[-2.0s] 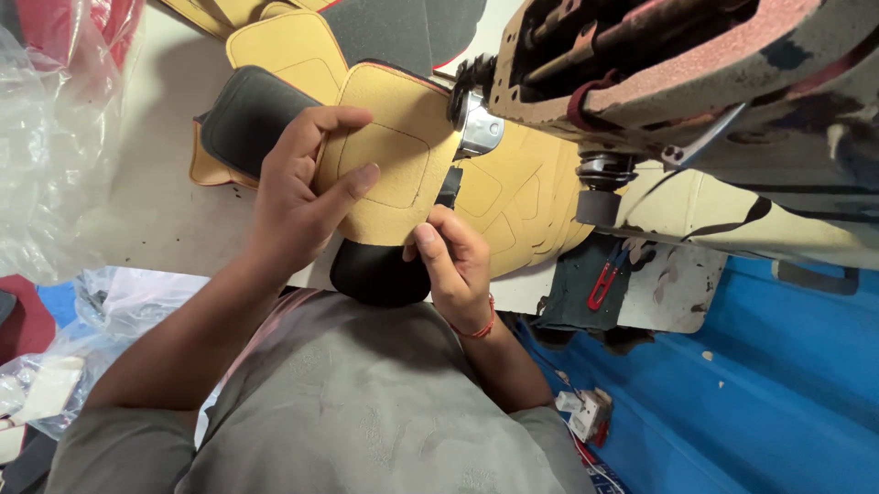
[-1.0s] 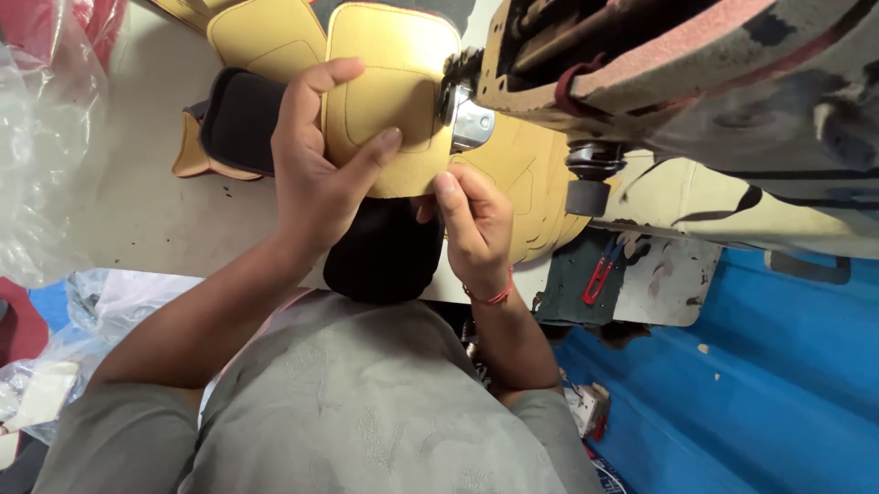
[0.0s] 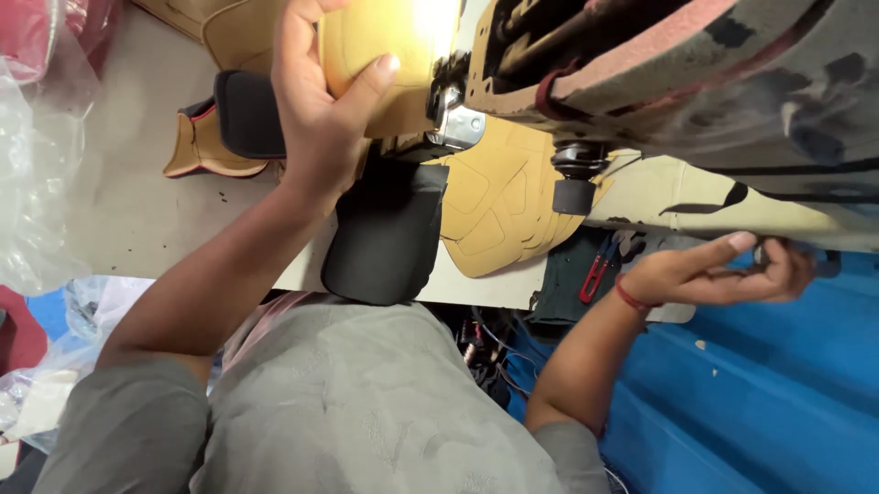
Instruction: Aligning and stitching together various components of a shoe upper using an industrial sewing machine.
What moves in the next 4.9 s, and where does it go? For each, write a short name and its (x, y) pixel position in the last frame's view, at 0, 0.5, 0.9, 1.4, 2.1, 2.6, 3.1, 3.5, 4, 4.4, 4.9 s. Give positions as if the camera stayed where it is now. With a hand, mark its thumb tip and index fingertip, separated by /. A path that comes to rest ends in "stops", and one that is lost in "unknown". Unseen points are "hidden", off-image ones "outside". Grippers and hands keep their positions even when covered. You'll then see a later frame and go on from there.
yellow shoe panel with dark backing: (391, 48) (400, 80) stops
yellow shoe panel with stitched square: hidden (486, 193) (486, 199) (497, 196) (518, 194) (488, 208) (535, 208) (413, 256) (399, 254) (389, 250) (387, 226)
black fabric panel: (385, 233) (385, 233) (407, 230) (408, 239) (394, 241) (404, 272) (386, 236) (400, 203) hidden hidden hidden
left hand: (387, 63)/(353, 19) (408, 244)/(417, 204) (399, 245)/(385, 187) (399, 246)/(387, 188) (368, 263)/(370, 240) (387, 285)/(389, 261) (382, 253)/(375, 241) (377, 223)/(396, 206) (378, 228)/(392, 217) (365, 222)/(376, 213) (367, 195)/(373, 187)
right hand: (746, 248)/(764, 240) (473, 206)/(525, 150) (506, 209)/(519, 202) (517, 215)/(524, 185) (512, 226)/(519, 206) (481, 216)/(490, 195) (553, 217)/(560, 196) (441, 270)/(439, 256) (438, 259)/(450, 244) (434, 257)/(448, 244) (442, 200)/(430, 207)

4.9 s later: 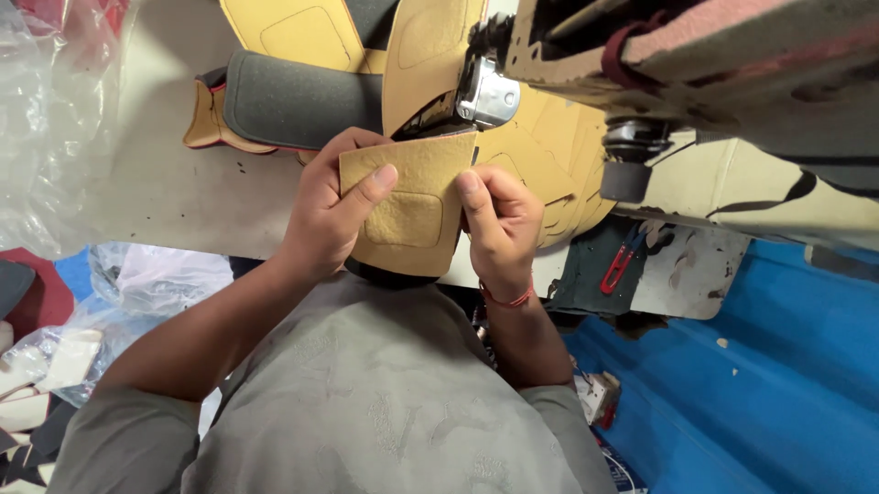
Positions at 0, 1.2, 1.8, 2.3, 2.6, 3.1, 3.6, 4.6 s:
yellow shoe panel with stitched square: (408, 206) (406, 176) (399, 162) (401, 156) (402, 145) (408, 96) (410, 53) (367, 81)
left hand: (389, 172)/(395, 163) (391, 128)/(376, 142) (381, 148)/(398, 112) (388, 191)/(401, 153) (383, 205)/(403, 165) (398, 146)/(411, 121) (403, 90)/(416, 70) (383, 121)/(384, 101)
right hand: (467, 180)/(454, 187) (746, 245)/(795, 242) (444, 247)/(430, 235) (443, 238)/(425, 235) (445, 229)/(423, 234) (454, 187)/(432, 203) (460, 145)/(437, 166) (430, 221)/(417, 224)

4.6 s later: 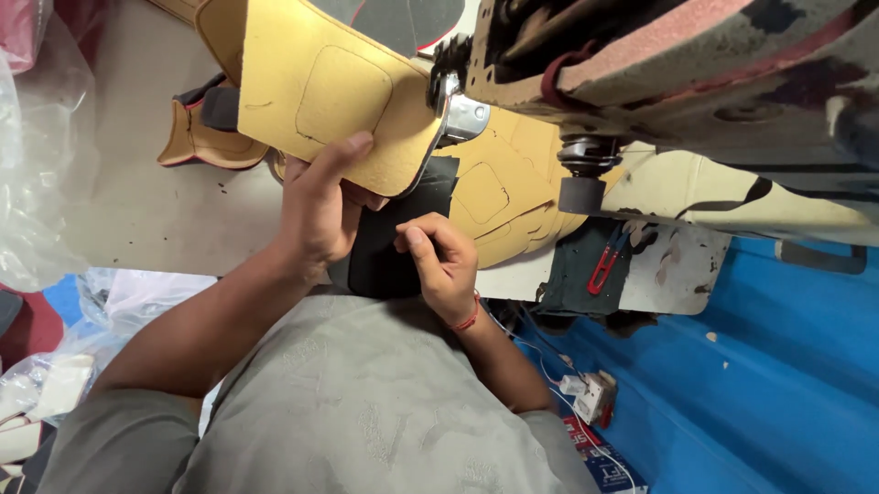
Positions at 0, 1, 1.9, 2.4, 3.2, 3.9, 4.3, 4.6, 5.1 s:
yellow shoe panel with stitched square: (341, 96) (346, 65) (352, 112) (372, 115) (368, 140) (374, 120) (380, 85) (378, 62) (374, 48)
left hand: (359, 135)/(359, 115) (343, 83)/(376, 87) (329, 152)/(392, 163) (372, 125)/(330, 59) (354, 150)/(353, 91) (364, 179)/(328, 124) (374, 137)/(343, 77) (376, 111)/(341, 55) (370, 87)/(311, 6)
right hand: (412, 231)/(400, 233) (408, 229)/(401, 230) (412, 234)/(404, 235) (407, 230)/(395, 226) (408, 231)/(387, 222) (430, 203)/(413, 214) (444, 176)/(430, 182) (687, 259)/(718, 256) (718, 238)/(764, 241)

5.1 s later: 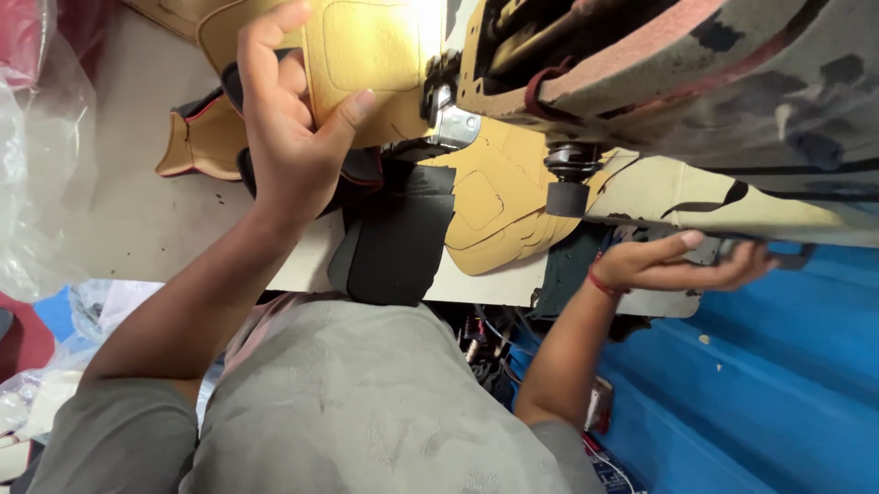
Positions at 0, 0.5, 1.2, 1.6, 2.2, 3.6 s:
yellow shoe panel with stitched square: (371, 52) (409, 192) (399, 189) (382, 179) (366, 172) (373, 123)
left hand: (368, 90)/(311, 13) (344, 164)/(338, 161) (363, 196)/(363, 207) (355, 171)/(333, 183) (321, 139)/(314, 171) (343, 172)/(298, 97)
right hand: (706, 236)/(750, 237) (736, 234)/(772, 229) (734, 233)/(773, 225) (457, 248)/(456, 215) (406, 228)/(422, 223) (417, 217)/(400, 216)

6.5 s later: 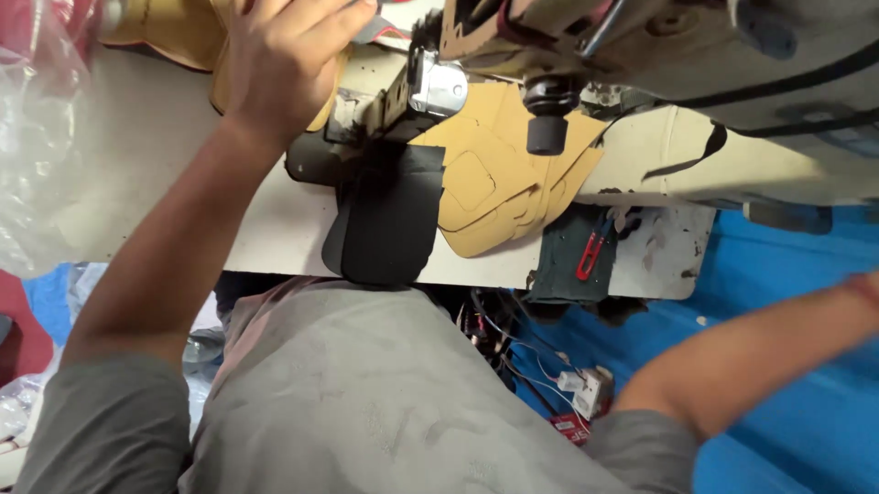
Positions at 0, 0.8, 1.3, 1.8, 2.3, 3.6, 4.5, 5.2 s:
yellow shoe panel with stitched square: (396, 21) (342, 78) stops
yellow shoe panel with stitched square: (474, 181) (507, 234) (448, 327) (377, 262) (375, 255) (355, 194) (359, 180) (359, 166)
black fabric panel: (391, 217) (380, 217) (363, 217) (354, 192) (374, 189) hidden hidden hidden
left hand: (341, 45)/(372, 19) (382, 231)/(368, 205) (368, 213)/(369, 196) (330, 200)/(368, 204) (356, 226)/(371, 216) (342, 152)/(350, 130) (349, 135)/(357, 113) (339, 203)/(340, 168)

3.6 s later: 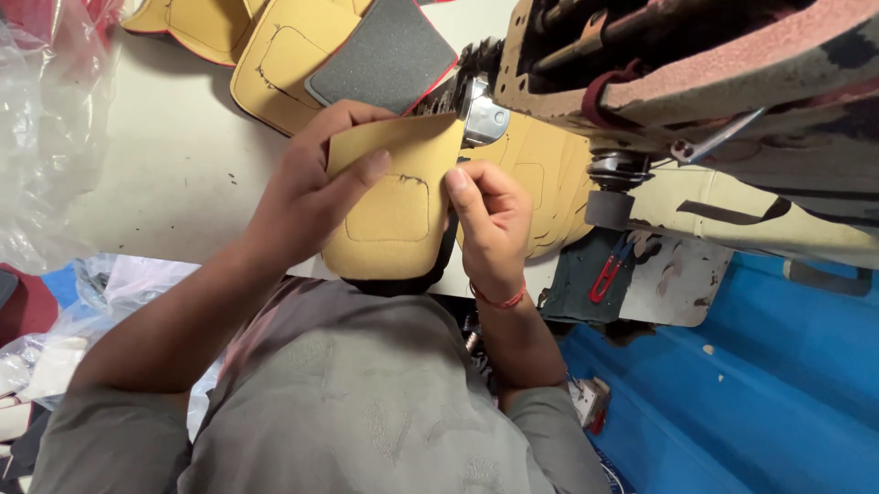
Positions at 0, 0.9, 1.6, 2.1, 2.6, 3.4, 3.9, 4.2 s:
yellow shoe panel with stitched square: (390, 199) (397, 189) (394, 169) (395, 160) (402, 110) (406, 58) (373, 120) (376, 115)
left hand: (384, 157)/(393, 132) (393, 140)/(402, 115) (373, 207)/(375, 168) (369, 204)/(384, 170) (387, 155)/(398, 110) (405, 82)/(403, 43) (387, 160)/(391, 143) (402, 155)/(403, 145)
right hand: (458, 178)/(444, 188) (716, 247)/(755, 247) (430, 245)/(420, 243) (436, 240)/(419, 235) (449, 194)/(431, 207) (407, 240)/(397, 234) stops

